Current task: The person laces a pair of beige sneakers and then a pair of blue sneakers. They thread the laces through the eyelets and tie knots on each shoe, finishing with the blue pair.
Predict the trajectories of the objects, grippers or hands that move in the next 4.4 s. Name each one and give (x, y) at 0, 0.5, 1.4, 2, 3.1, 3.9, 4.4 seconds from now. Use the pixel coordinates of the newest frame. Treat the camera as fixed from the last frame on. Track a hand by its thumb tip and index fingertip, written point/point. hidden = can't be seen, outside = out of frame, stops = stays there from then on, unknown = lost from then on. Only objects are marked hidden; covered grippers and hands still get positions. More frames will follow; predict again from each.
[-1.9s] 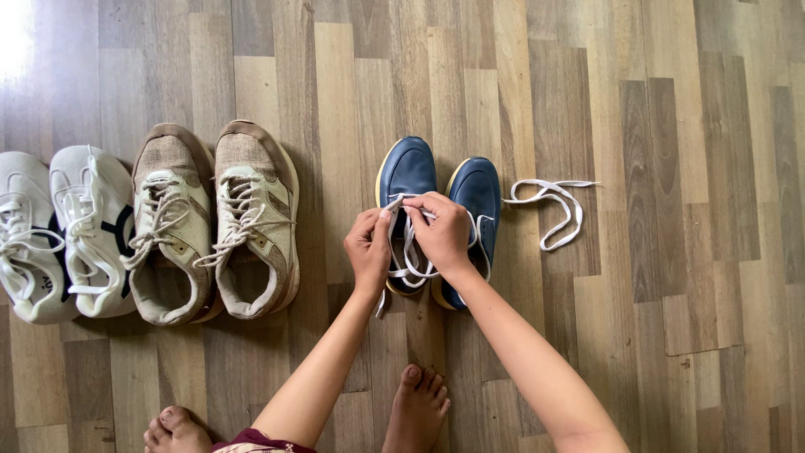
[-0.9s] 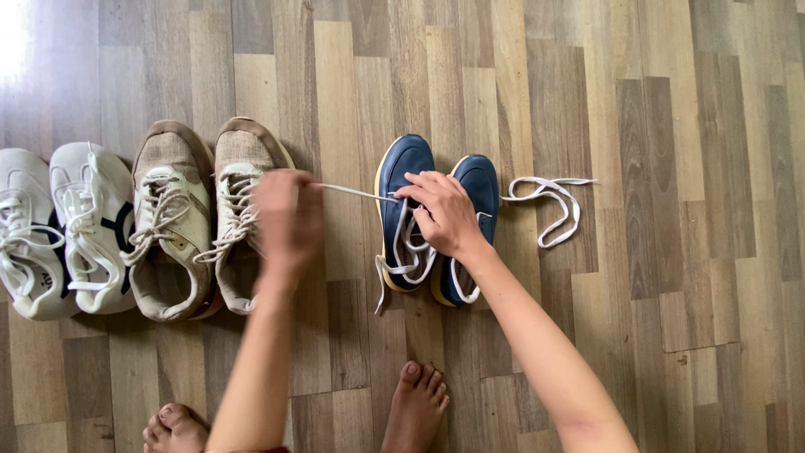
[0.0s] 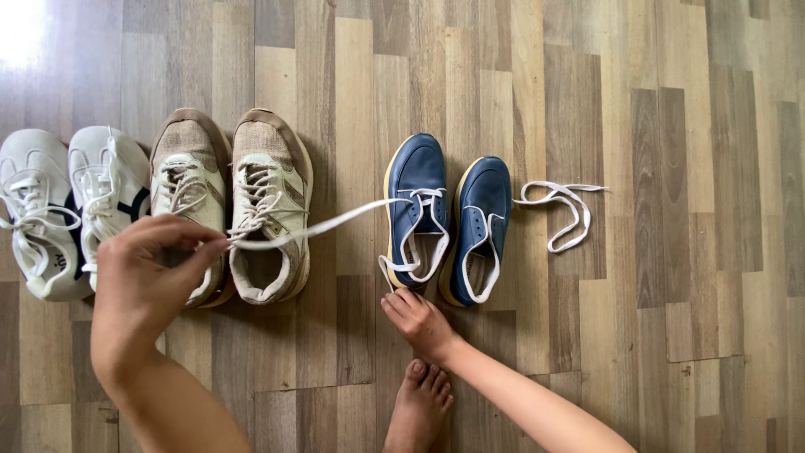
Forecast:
blue sneaker: (416, 210) (416, 210) (419, 206) (412, 204) (435, 207) stops
white shoelace: (377, 205) (414, 209) (419, 200) (413, 199) (468, 209) (432, 201) (428, 200)
left hand: (217, 243)/(215, 231) (400, 332)/(415, 334) (434, 209)/(430, 206) (435, 201)/(435, 196) (447, 243)/(428, 208) (413, 219)/(413, 214) (410, 216)/(414, 211)
right hand: (396, 308)/(385, 298) (394, 402)/(392, 395) (449, 210)/(449, 201) (447, 210)/(439, 200) (732, 89)/(719, 90) (443, 211)/(443, 206) (432, 211)/(431, 207)

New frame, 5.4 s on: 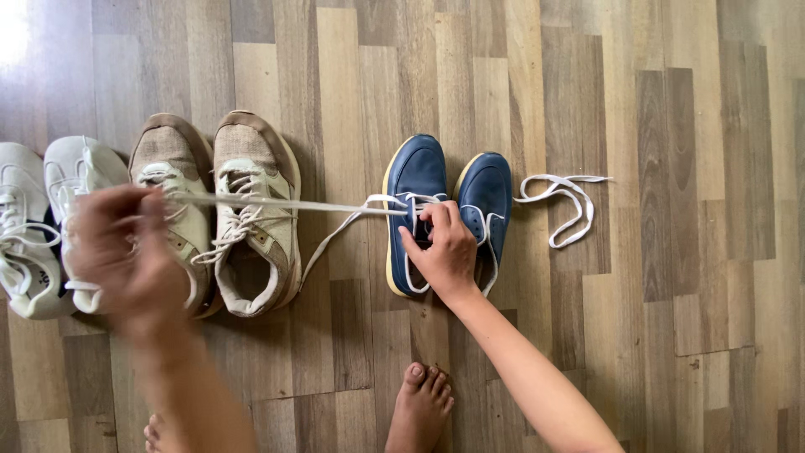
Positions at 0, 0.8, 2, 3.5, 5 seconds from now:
blue sneaker: (482, 224) (481, 232) (505, 214) stops
white shoelace: (390, 208) (395, 212) (388, 220) (411, 200) (438, 206)
left hand: (160, 199)/(160, 194) (337, 252)/(332, 236) (368, 253)/(341, 215) (426, 215)/(426, 215) (422, 228)/(417, 217)
right hand: (401, 229)/(424, 218) (465, 238)/(467, 207) (399, 292)/(400, 287) (442, 217)/(434, 208) (471, 186)/(468, 172)

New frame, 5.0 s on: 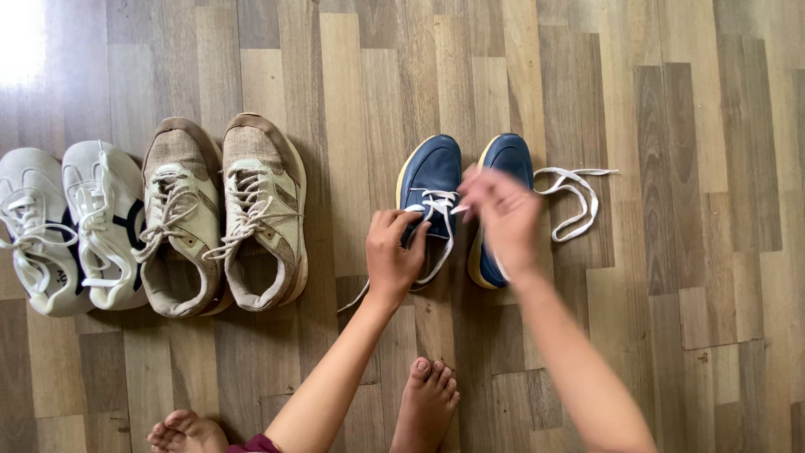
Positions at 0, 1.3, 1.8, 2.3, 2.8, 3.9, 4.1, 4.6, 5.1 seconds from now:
white shoelace: (438, 204) (425, 204) (400, 208) (410, 218) (412, 221) (436, 200) (435, 201) (436, 204) (447, 208)
left hand: (423, 226)/(418, 215) (389, 202)/(396, 199) (281, 195)/(290, 197) (381, 300)/(387, 293) (362, 271)/(379, 272) (441, 216)/(438, 211) (444, 216)/(443, 211) (414, 232)/(424, 193) (420, 235)/(400, 239)
right hand: (469, 183)/(466, 169) (431, 232)/(438, 206) (411, 250)/(408, 248) (348, 314)/(349, 322) (380, 283)/(381, 276) (455, 218)/(453, 210) (454, 221)/(450, 205) (468, 203)/(467, 204) (541, 204)/(566, 183)

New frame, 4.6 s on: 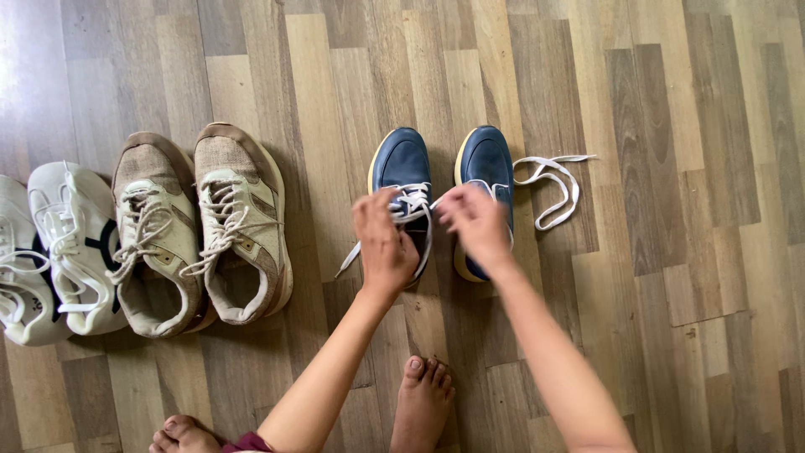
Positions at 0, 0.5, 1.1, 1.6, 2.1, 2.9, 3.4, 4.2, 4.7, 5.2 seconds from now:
left hand: (392, 232)/(398, 192) (398, 234)/(378, 239) (404, 192)/(403, 189) (412, 209)/(417, 200) (403, 200)/(404, 193) (354, 191)/(362, 200) (409, 161)/(412, 158) (406, 194)/(411, 190) (414, 212)/(411, 203) (377, 219)/(371, 215)
right hand: (445, 199)/(444, 200) (515, 196)/(538, 174) (438, 182)/(434, 180) (419, 202)/(427, 202) (419, 214)/(417, 207) (464, 214)/(470, 213) (442, 186)/(444, 170) (430, 196)/(433, 192) (430, 201)/(427, 204) (453, 211)/(456, 212)

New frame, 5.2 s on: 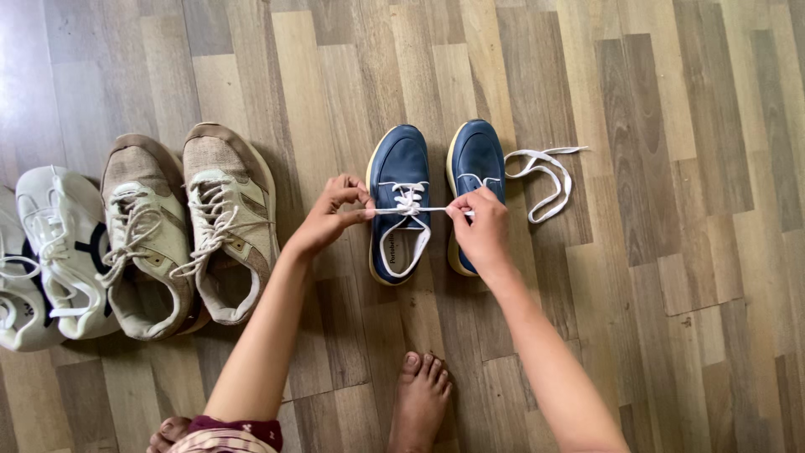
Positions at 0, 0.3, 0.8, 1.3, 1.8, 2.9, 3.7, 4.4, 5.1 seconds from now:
blue sneaker: (400, 205) (400, 205) (322, 207) (312, 209) stops
blue sneaker: (477, 196) (477, 196) (477, 196) (474, 199) (464, 201) (404, 223) stops
white shoelace: (409, 204) (317, 210) stops
white shoelace: (546, 179) (546, 179) (546, 179) (546, 179) (546, 179) (483, 228) (496, 246) (493, 242) (497, 102)
left hand: (373, 215)/(367, 211) (384, 238)/(356, 205) (319, 259)/(303, 232) (344, 283)/(312, 246) (437, 229)/(411, 175) (452, 274)/(448, 245) (406, 241)/(407, 220) (445, 273)/(449, 263) (396, 109)/(398, 94)
right hand: (449, 206)/(452, 207) (416, 234)/(439, 199) (344, 248)/(352, 209) (470, 203)/(474, 193) (476, 216)/(485, 182) (489, 253)/(489, 253) (539, 246)/(533, 242) (520, 244)/(515, 240) (636, 101)/(632, 67)

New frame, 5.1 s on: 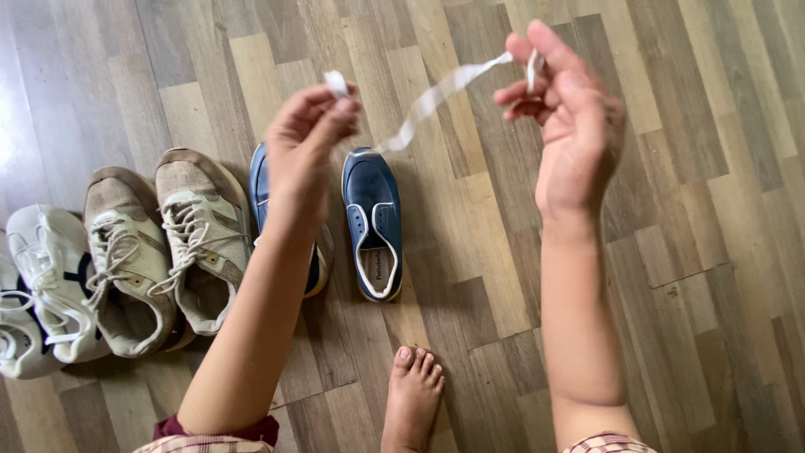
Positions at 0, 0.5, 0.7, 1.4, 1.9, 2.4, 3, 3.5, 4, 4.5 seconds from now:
white shoelace: (428, 101) (365, 140) (365, 142) (369, 150) (371, 151) (377, 154) (386, 190) (382, 205) (373, 201) (363, 180)
left hand: (343, 118)/(343, 103) (365, 209)/(364, 201) (369, 211)/(370, 207) (381, 208)/(378, 198) (383, 214)/(385, 202) (390, 215)/(386, 207) (364, 290)/(366, 294) (316, 288)/(325, 279) (350, 222)/(352, 209) (350, 188)/(358, 174)
right hand: (550, 85)/(536, 54) (392, 203)/(390, 185) (393, 201)/(390, 188) (385, 233)/(399, 200) (394, 220)/(413, 193) (398, 219)/(402, 212) (406, 218)/(410, 225) (401, 226)/(413, 214) (353, 243)/(346, 234) (358, 200)/(361, 199)

